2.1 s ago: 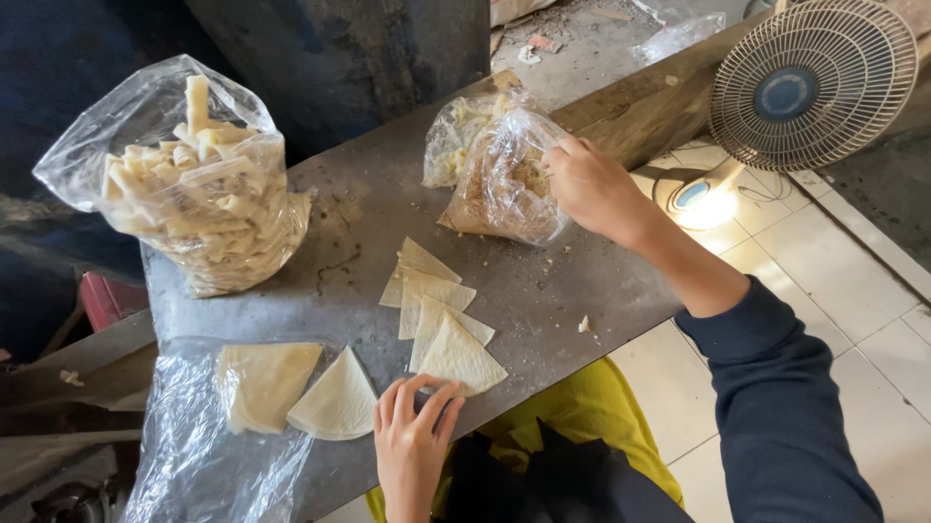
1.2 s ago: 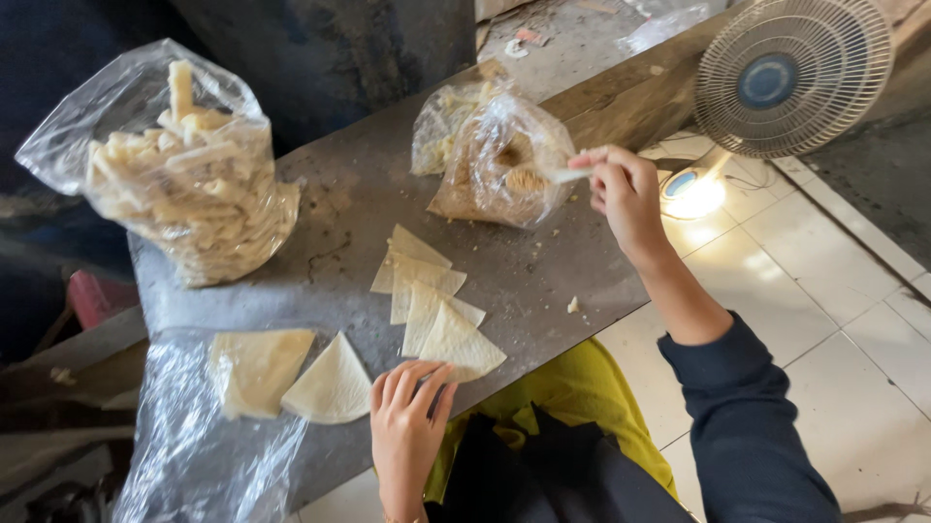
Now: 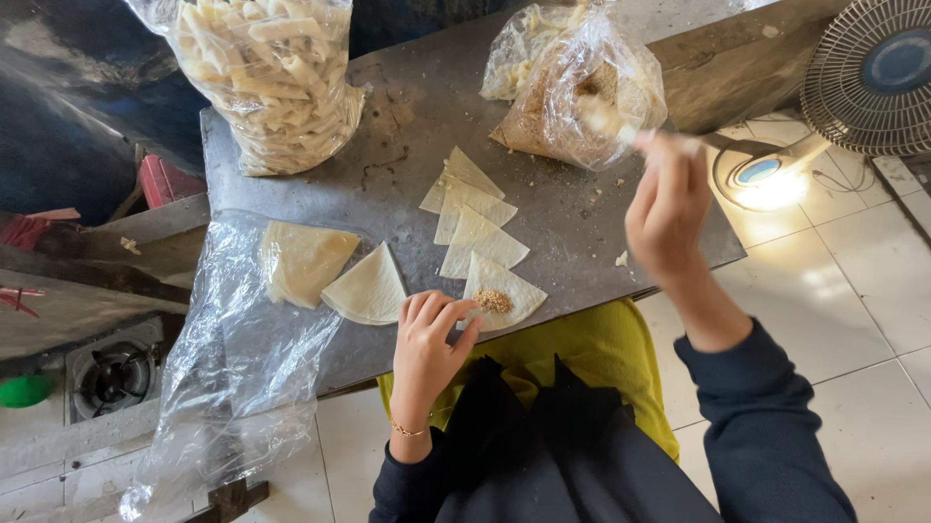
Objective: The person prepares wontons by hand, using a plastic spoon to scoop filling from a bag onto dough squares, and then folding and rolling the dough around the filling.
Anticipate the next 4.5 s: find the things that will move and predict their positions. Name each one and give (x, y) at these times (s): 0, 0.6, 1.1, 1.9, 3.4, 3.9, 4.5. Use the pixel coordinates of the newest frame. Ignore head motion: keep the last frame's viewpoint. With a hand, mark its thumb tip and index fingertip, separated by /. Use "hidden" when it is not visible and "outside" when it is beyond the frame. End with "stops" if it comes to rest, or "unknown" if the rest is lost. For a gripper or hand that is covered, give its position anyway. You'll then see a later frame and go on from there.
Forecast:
white plastic spoon: (617, 128) (612, 104) stops
triangular dough wrapper: (499, 296) (499, 296) (499, 316) (499, 308) (494, 294) stops
left hand: (476, 320)/(472, 306) (469, 338)/(469, 326) (466, 344)/(468, 338) (492, 350)/(502, 333) (497, 322)/(492, 307) (492, 316)/(491, 306) (486, 320)/(488, 294)
right hand: (654, 158)/(644, 143) (561, 289)/(556, 259) (543, 337)/(540, 314) (518, 347)/(522, 308) (505, 302)/(507, 295) (504, 307)/(502, 300) (510, 313)/(500, 301)

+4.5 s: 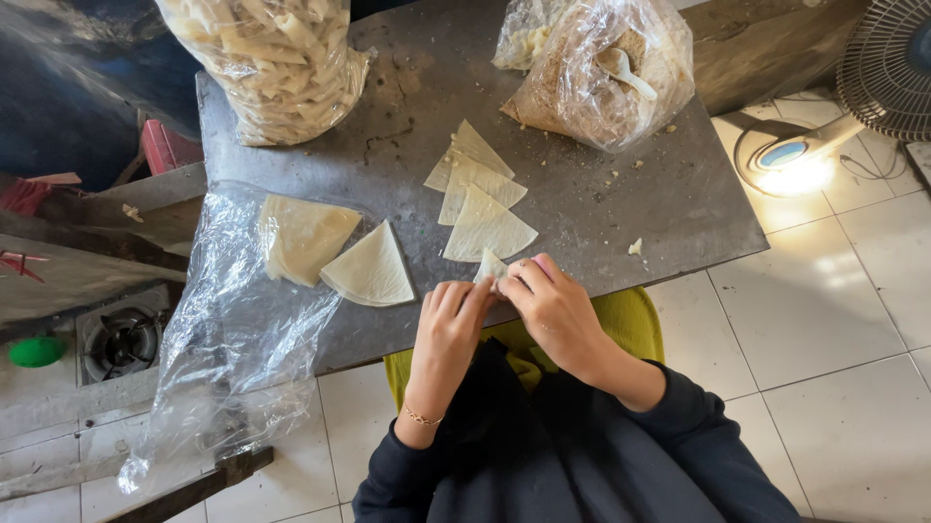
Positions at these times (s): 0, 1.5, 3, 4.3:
right hand: (512, 298)/(502, 285) (504, 284)/(492, 259) (503, 276)/(490, 254) (506, 282)/(498, 269)

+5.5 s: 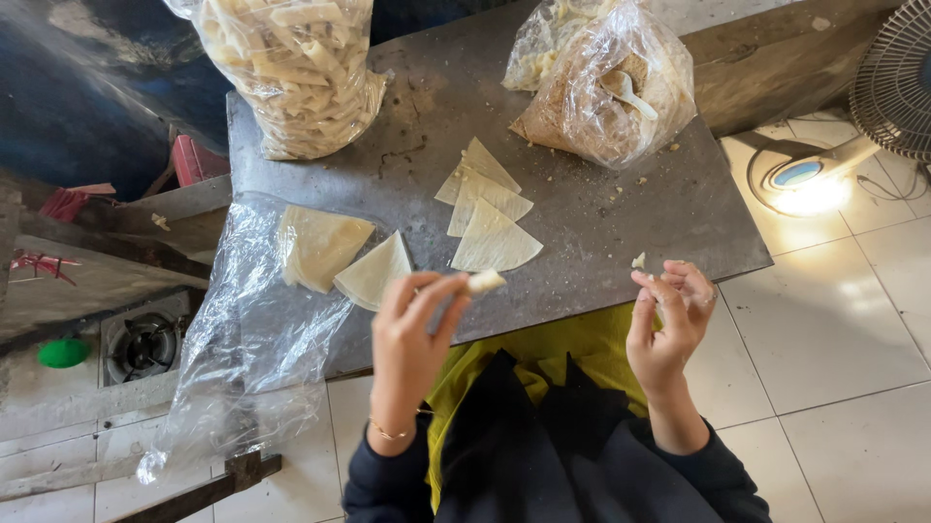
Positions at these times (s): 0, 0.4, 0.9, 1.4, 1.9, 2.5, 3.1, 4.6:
white plastic spoon: (631, 97) (631, 97) (631, 97) (643, 89) (645, 106) (648, 130) (547, 307) (628, 113)
triangular dough wrapper: (492, 240) (492, 240) (492, 240) (503, 246) (501, 244) (520, 288) stops
right hand: (644, 289)/(635, 279) (640, 296)/(631, 289) (668, 178)/(676, 156) (676, 88)/(676, 84) (642, 105)/(636, 97) (680, 166)/(689, 158) (590, 327)/(595, 327) (639, 172)/(627, 145)

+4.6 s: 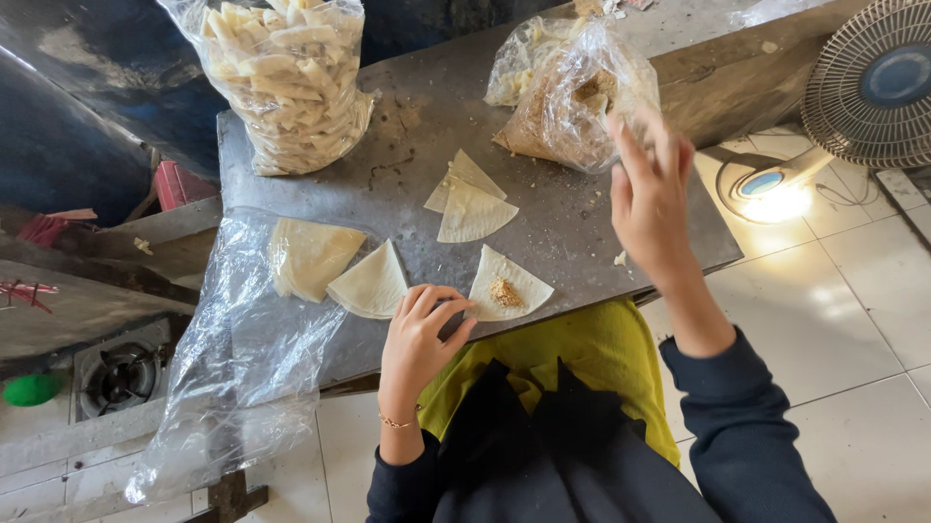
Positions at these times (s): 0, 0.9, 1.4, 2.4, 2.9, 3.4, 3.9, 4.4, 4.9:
left hand: (470, 321)/(466, 306) (471, 315)/(463, 301) (476, 322)/(470, 306) (509, 335)/(511, 313) (506, 314)/(504, 304) (498, 293)/(492, 290) (514, 309)/(511, 292) stops
right hand: (618, 169)/(606, 144) (527, 316)/(512, 292) (531, 315)/(517, 299) (538, 332)/(522, 306) (535, 316)/(522, 301) (519, 286)/(519, 279) (521, 292)/(520, 282) (516, 287)/(517, 283) (519, 296)/(518, 285)

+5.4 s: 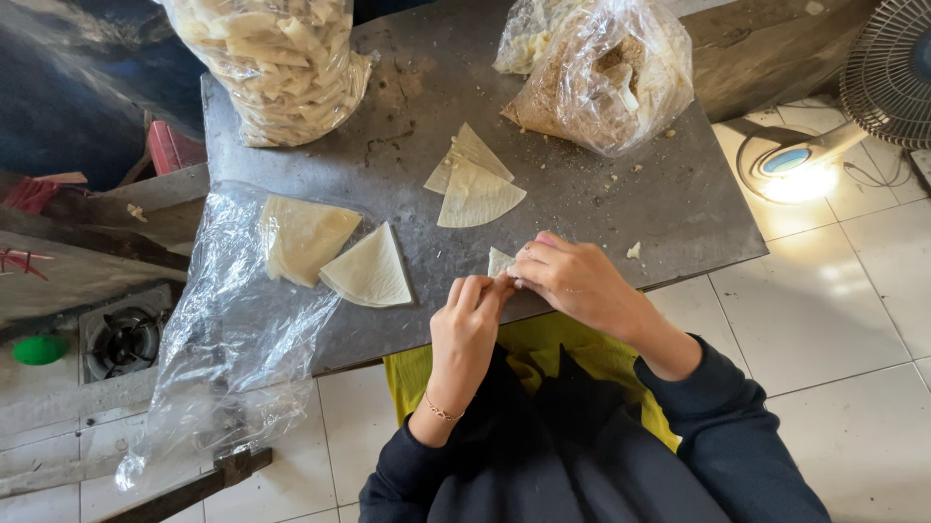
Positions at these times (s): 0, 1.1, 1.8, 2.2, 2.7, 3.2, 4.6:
triangular dough wrapper: (502, 267) (499, 263) (505, 267) (503, 266) (502, 266) (508, 247) hidden
left hand: (506, 291)/(503, 271) (499, 281)/(497, 270) (496, 284)/(498, 267) (496, 283)/(497, 261) (498, 282)/(494, 253) (497, 263)/(489, 242) (470, 229)/(468, 216)
right hand: (518, 284)/(514, 272) (514, 272)/(506, 261) (521, 287)/(505, 258) (518, 283)/(505, 253) (520, 277)/(507, 249) (549, 246)/(530, 210) (627, 134)/(637, 95)

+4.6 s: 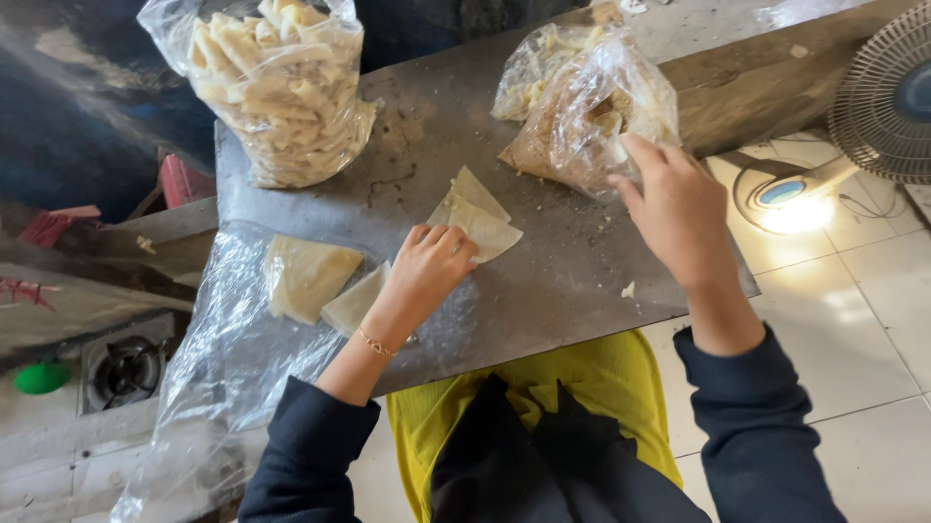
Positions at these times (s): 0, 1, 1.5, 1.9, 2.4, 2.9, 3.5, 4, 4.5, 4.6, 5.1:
white plastic spoon: (620, 144) (611, 118) (642, 123) (590, 245) (549, 304) (618, 209) (637, 131) stops
triangular dough wrapper: (483, 232) (521, 285) (517, 292) stops
left hand: (471, 264)/(470, 252) (496, 328)/(496, 309) (486, 331)/(486, 319) (485, 326)/(481, 315) (484, 327)/(479, 312) (480, 328)/(474, 311) (476, 324)/(466, 313) (494, 353)/(476, 316) (527, 354)/(522, 313) (522, 355)/(520, 316) (500, 338)/(508, 324)
right hand: (620, 177)/(629, 141) (624, 121)/(614, 116) (684, 143)/(676, 131) (635, 268)/(628, 258) (588, 334)/(572, 320) (663, 241)/(657, 235) (642, 232)/(636, 205) (577, 312)/(555, 289) (552, 306)/(551, 282) (544, 303)/(543, 287) (536, 312)/(515, 294)

